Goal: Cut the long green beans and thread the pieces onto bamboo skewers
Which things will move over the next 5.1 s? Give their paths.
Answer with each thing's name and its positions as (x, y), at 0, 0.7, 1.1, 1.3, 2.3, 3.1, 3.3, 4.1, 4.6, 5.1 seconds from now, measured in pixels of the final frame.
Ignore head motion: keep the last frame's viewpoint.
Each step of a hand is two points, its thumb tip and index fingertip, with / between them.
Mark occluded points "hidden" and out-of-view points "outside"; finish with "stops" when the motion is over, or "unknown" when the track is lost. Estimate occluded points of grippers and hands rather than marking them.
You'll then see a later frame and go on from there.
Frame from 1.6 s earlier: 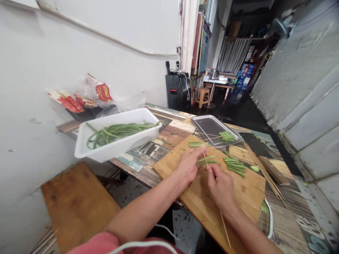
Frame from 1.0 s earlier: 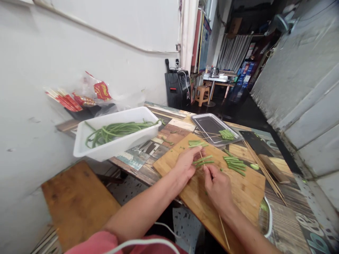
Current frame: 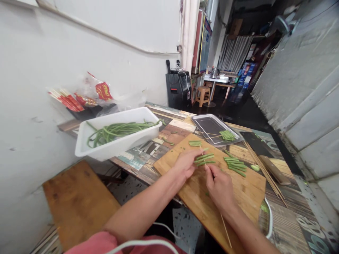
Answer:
left hand: (203, 150)/(204, 151) (195, 144)/(197, 145) (194, 144)/(195, 146) (194, 145)/(194, 147) (194, 146)/(195, 148) (194, 146)/(196, 149) (194, 146)/(195, 149) (194, 147)/(196, 149) (194, 146)/(196, 150) (194, 143)/(196, 144)
right hand: (207, 167)/(203, 171) (208, 168)/(206, 174) (208, 165)/(208, 167) (208, 165)/(207, 169) (208, 166)/(205, 170) (208, 167)/(206, 171) (208, 166)/(206, 171) (208, 165)/(206, 171) (207, 162)/(205, 167) (207, 164)/(205, 168)

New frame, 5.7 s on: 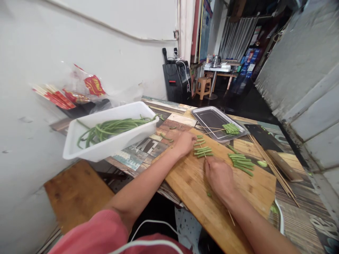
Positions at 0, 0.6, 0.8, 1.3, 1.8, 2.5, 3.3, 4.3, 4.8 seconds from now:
bamboo skewer with green bean pieces: (204, 154) (204, 154) (204, 154) (204, 154) (204, 153) (202, 149) (202, 147) stops
right hand: (209, 161)/(207, 165) (209, 162)/(207, 166) (210, 163)/(207, 166) (210, 162)/(207, 166) (209, 161)/(207, 165) (208, 158)/(205, 160) stops

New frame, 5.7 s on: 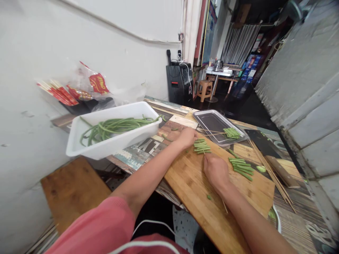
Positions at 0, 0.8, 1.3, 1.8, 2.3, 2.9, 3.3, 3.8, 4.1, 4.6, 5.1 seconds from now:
bamboo skewer with green bean pieces: (203, 148) (203, 149) (203, 147) (206, 153) (204, 159) stops
left hand: (195, 139)/(197, 140) (195, 139)/(197, 141) (195, 139)/(197, 142) (194, 139)/(194, 137) (197, 155)/(199, 156) (197, 155)/(199, 156) (198, 155)/(200, 155) (197, 152)/(199, 152) (198, 152)/(201, 152) (198, 152)/(199, 155) (197, 152)/(198, 156)
right hand: (208, 158)/(206, 161) (208, 159)/(206, 162) (209, 157)/(207, 159) (212, 166)/(211, 169) (215, 167)/(207, 160) (210, 165)/(206, 165) (211, 163)/(202, 156) (209, 170)/(212, 171) (215, 178)/(213, 180) (215, 179)/(208, 178) (216, 180)/(207, 171)

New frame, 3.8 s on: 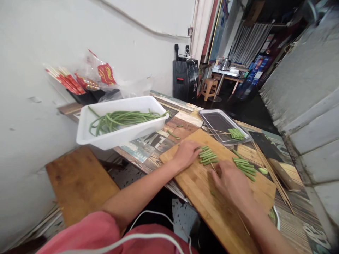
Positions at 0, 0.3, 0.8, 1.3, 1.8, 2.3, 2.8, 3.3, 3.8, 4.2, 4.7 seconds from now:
bamboo skewer with green bean pieces: (209, 157) (209, 158) (208, 156) (208, 156) (208, 153) (210, 155) (210, 156) (208, 154) (211, 150) (216, 151) (218, 154)
left hand: (203, 150)/(204, 150) (203, 150)/(206, 150) (203, 149)/(204, 152) (202, 149)/(203, 153) (200, 148)/(202, 147) (211, 159)/(211, 148) (211, 164)/(212, 150) (204, 152)/(207, 144) (216, 157)/(211, 157) (217, 155)/(213, 158) (220, 153)/(216, 157)
right hand: (214, 167)/(216, 168) (219, 175)/(217, 178) (219, 176)/(212, 175) (220, 178)/(211, 169) (220, 172)/(213, 168) (218, 172)/(212, 168) (218, 173)/(211, 172) (218, 171)/(213, 169) (216, 175)/(212, 169) (219, 178)/(212, 176) (220, 176)/(214, 175)

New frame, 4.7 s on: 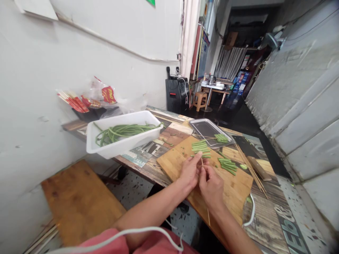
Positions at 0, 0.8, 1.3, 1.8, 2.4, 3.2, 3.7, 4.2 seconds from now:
bamboo skewer with green bean pieces: (201, 152) (199, 154) (198, 155) (198, 154) (196, 154) (196, 155) stops
left hand: (203, 151)/(200, 156) (197, 150)/(196, 152) (197, 150)/(196, 152) (197, 151)/(196, 152) (195, 148)/(194, 150) (193, 146)/(193, 148) (193, 145)/(193, 148) (195, 147)/(195, 149)

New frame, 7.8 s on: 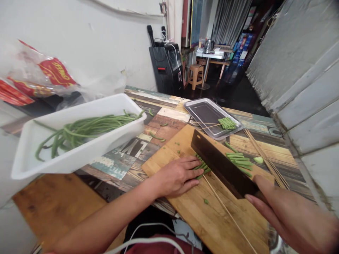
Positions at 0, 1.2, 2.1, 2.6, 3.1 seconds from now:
bamboo skewer with green bean pieces: (202, 169) (191, 179) (192, 180) (192, 180) (194, 175)
dark cleaver: hidden (216, 204) (215, 202) (211, 194) (207, 186)
left hand: (200, 183)/(207, 173) (185, 181)/(192, 177) (184, 175)/(191, 172) (188, 179)/(192, 178) (182, 180)/(187, 176)

